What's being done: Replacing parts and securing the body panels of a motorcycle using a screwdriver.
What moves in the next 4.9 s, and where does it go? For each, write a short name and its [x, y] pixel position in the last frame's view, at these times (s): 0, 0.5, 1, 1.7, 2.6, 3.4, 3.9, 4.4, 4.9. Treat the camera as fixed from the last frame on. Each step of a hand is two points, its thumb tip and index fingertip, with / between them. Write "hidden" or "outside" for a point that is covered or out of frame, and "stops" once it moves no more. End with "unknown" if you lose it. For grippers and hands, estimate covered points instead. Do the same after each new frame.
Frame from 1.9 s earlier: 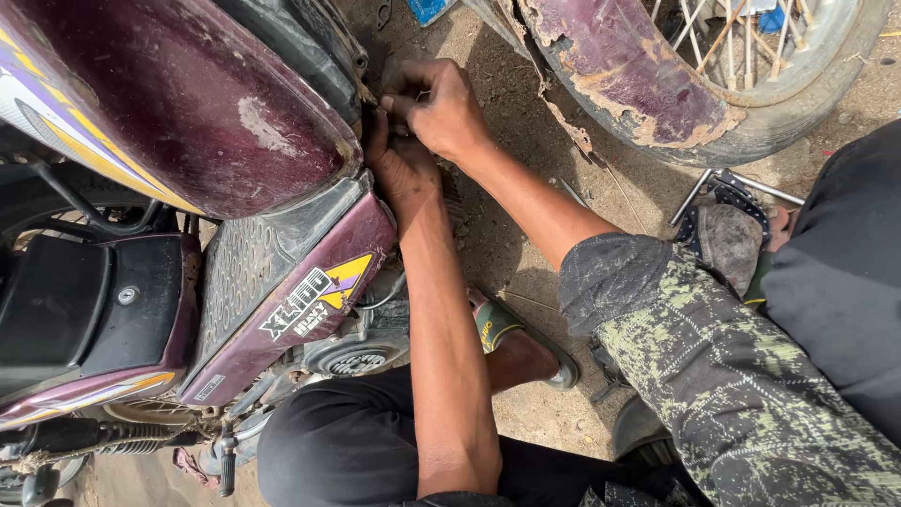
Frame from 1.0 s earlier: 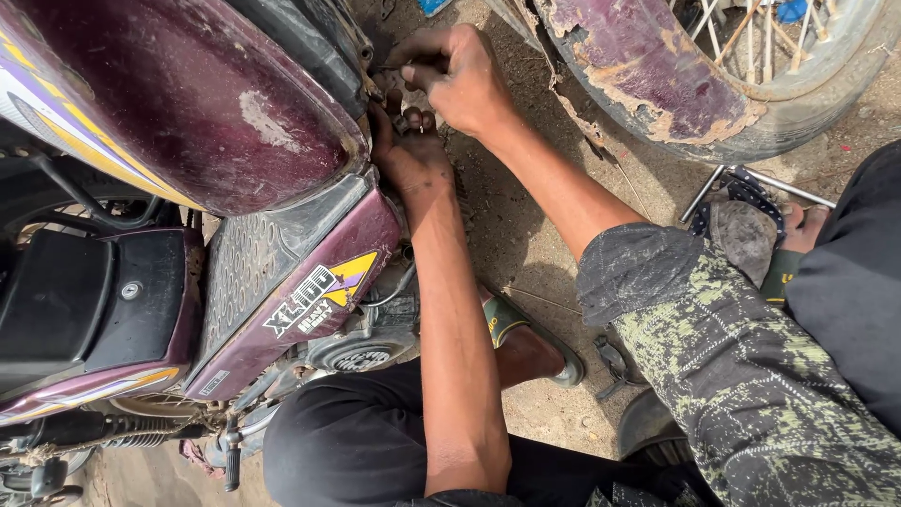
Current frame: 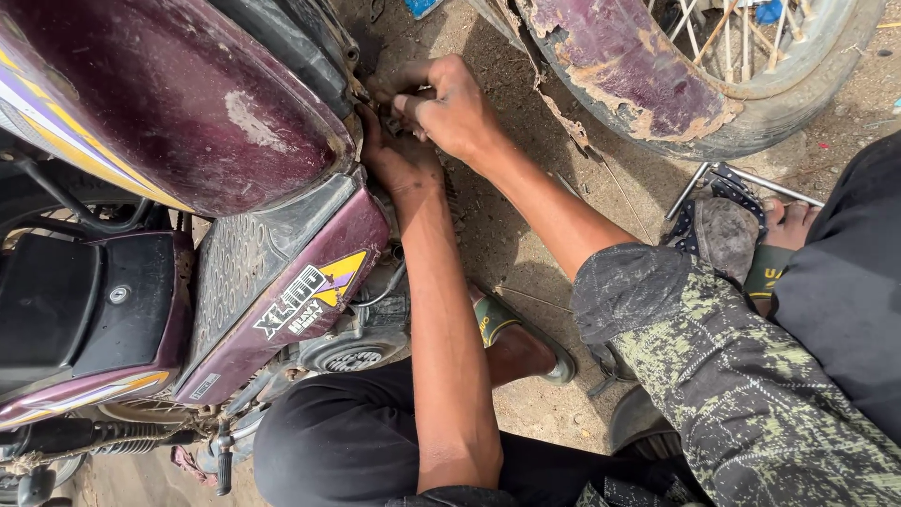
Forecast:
small metal fuel tap: [400, 121] [401, 117] [410, 126] [427, 129] [426, 132] hidden hidden hidden hidden
left hand: [361, 107]/[370, 85] [360, 110]/[374, 83] [367, 115]/[381, 93] [406, 94]/[405, 89] [401, 105]/[400, 105] [406, 122]/[417, 108] [442, 130]/[453, 116] [438, 134]/[447, 115] [452, 135]/[461, 126]
right hand: [403, 108]/[388, 97] [404, 89]/[398, 79] [421, 108]/[409, 106] [429, 123]/[419, 113] [433, 121]/[421, 110] [394, 109]/[388, 95] [410, 95]/[403, 89] [387, 95]/[381, 88] [442, 126]/[432, 120]

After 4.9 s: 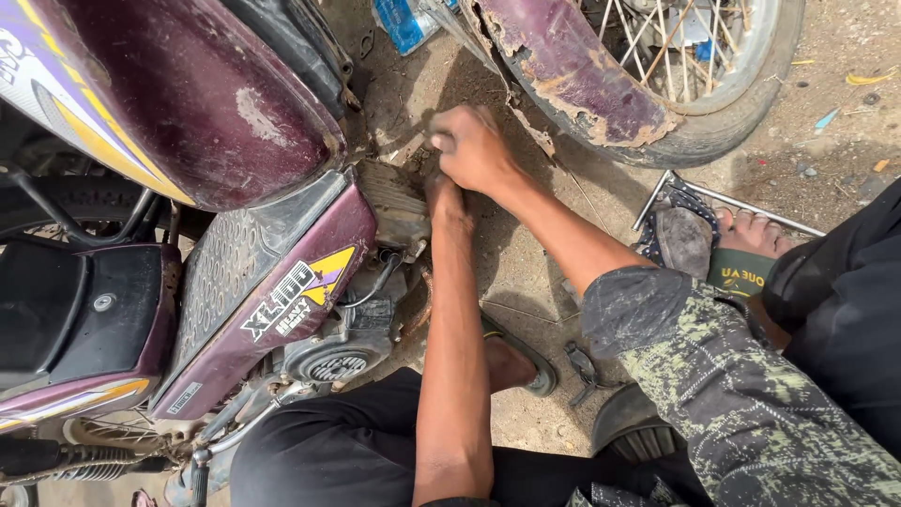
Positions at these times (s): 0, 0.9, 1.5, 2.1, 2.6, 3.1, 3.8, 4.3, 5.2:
small metal fuel tap: hidden [455, 161] [394, 143] [396, 152] [403, 151] [402, 153] [402, 156] [398, 160] hidden
left hand: [451, 156]/[460, 148] [421, 147]/[455, 133] [378, 144]/[393, 127] [373, 149]/[360, 119] [369, 153]/[372, 132] [374, 149]/[375, 129] [374, 144]/[372, 123] stops
right hand: [444, 144]/[435, 139] [596, 236]/[585, 235] [395, 146]/[381, 125] [373, 132]/[367, 108] [374, 126]/[373, 110] [374, 116]/[373, 114] [377, 122]/[371, 114] [378, 129]/[368, 123] [379, 118]/[375, 109]

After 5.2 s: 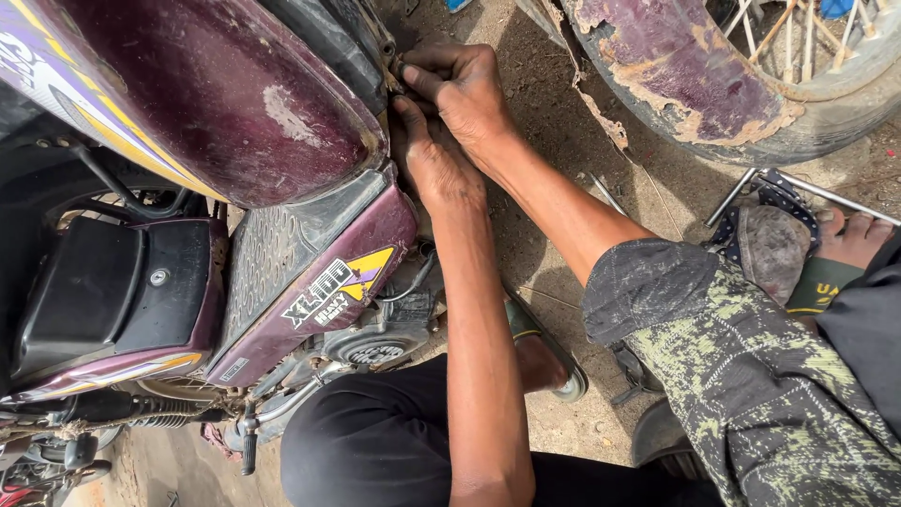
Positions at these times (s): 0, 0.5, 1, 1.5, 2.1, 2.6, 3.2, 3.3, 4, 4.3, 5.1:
beige and navy polka-dot rag: [770, 242] [770, 242] [770, 242] [770, 242] [770, 242] [770, 242] [770, 242] [770, 242] [691, 365] [709, 411] outside
left hand: [398, 103]/[400, 74] [410, 118]/[415, 88] [408, 128]/[411, 94] [420, 139]/[396, 119] [415, 155]/[396, 137] [446, 143]/[437, 117] [552, 284]/[542, 278] [575, 290]/[567, 287] [611, 258]/[616, 260] [675, 297]/[660, 308] [245, 288]/[312, 252]
right hand: [408, 73]/[403, 63] [414, 78]/[408, 69] [406, 77]/[400, 70] [402, 69]/[392, 97] [407, 66]/[396, 98] [420, 106]/[414, 112] [641, 304]/[639, 279] [653, 297]/[636, 282] [664, 249]/[691, 229] [690, 262]/[676, 214] [736, 262]/[711, 230]

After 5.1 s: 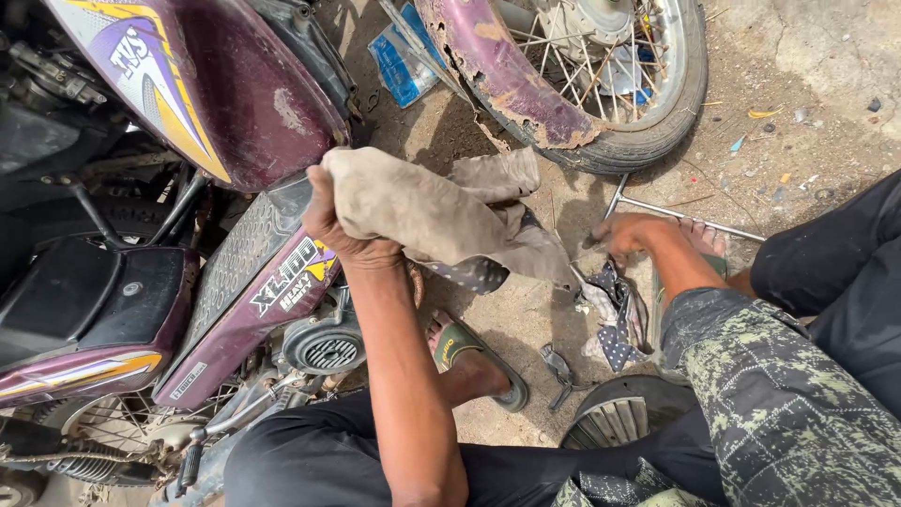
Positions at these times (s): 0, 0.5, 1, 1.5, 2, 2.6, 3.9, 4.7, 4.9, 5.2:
beige and navy polka-dot rag: [443, 218] [460, 192] [394, 112] [337, 16] outside [321, 72] [362, 42] [445, 128] [385, 133] [401, 174]
left hand: [309, 172]/[343, 158] [422, 141]/[420, 157] [271, 92]/[250, 81] [270, 48]/[240, 48] [267, 40]/[234, 44] [258, 44]/[233, 46] [258, 42]/[244, 44] [262, 50]/[249, 53] stops
right hand: [619, 264]/[602, 249] [485, 169]/[470, 188] [381, 103]/[393, 68] [334, 31]/[330, 22] [290, 8]/outside [345, 103]/[331, 103] [353, 83]/[364, 53] [421, 136]/[416, 134] [387, 122]/[386, 123] [388, 173]/[378, 153]

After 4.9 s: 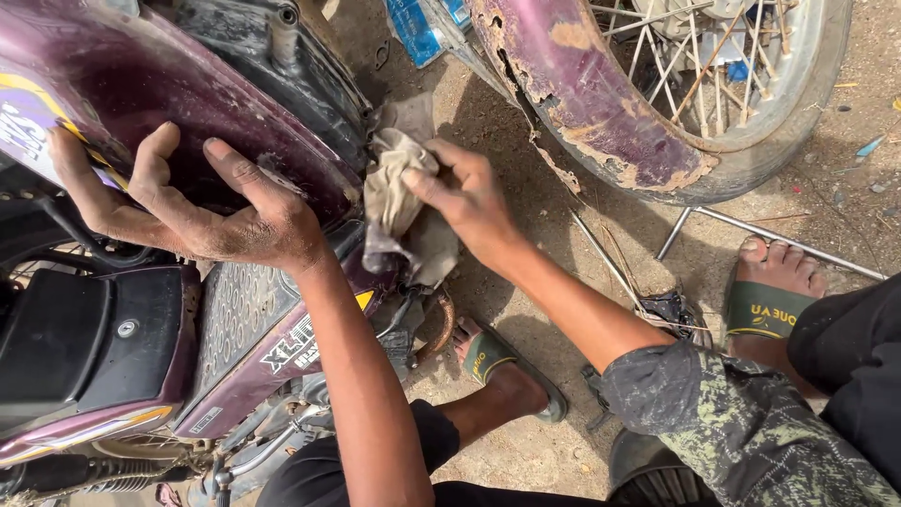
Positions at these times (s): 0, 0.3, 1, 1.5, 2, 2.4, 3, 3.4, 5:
beige and navy polka-dot rag: [404, 197] [423, 221] [412, 179] [391, 112] [330, 64] [391, 156] [434, 157] [445, 171] hidden
left hand: [198, 139]/[182, 130] [197, 140]/[180, 128] [212, 137]/[199, 133] [225, 132]/[206, 131] [224, 137]/[202, 129] [209, 144]/[193, 133] [209, 145]/[195, 134] [218, 145]/[208, 135] [239, 171]/[197, 171]
right hand: [408, 181]/[403, 172] [404, 216]/[388, 185] [403, 176]/[382, 158] [395, 113]/[387, 113] [325, 28]/[326, 39] [392, 124]/[400, 122] [409, 159]/[396, 129] [411, 198]/[385, 177] unknown

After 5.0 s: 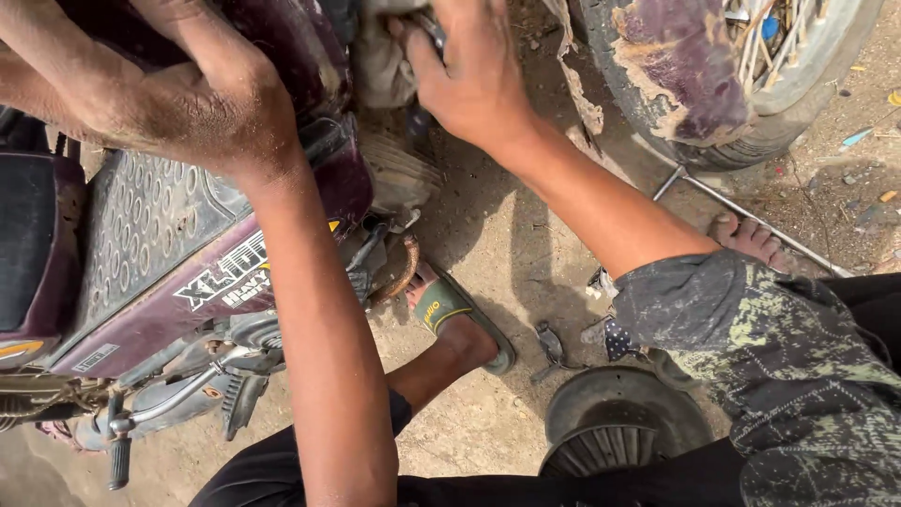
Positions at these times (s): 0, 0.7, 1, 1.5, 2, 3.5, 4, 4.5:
beige and navy polka-dot rag: hidden [752, 228] [728, 212] stops
long screwdriver: [595, 203] [595, 203] [595, 203] [580, 220] [555, 335] [534, 325] stops
crumpled patterned cloth bundle: [628, 287] [628, 287] [628, 287] [617, 308] [619, 363] [629, 369] stops
left hand: outside [531, 193]/[535, 173] [522, 250]/[526, 205] [516, 231]/[519, 212] [510, 236]/[508, 228] [369, 67]/[331, 19] outside outside

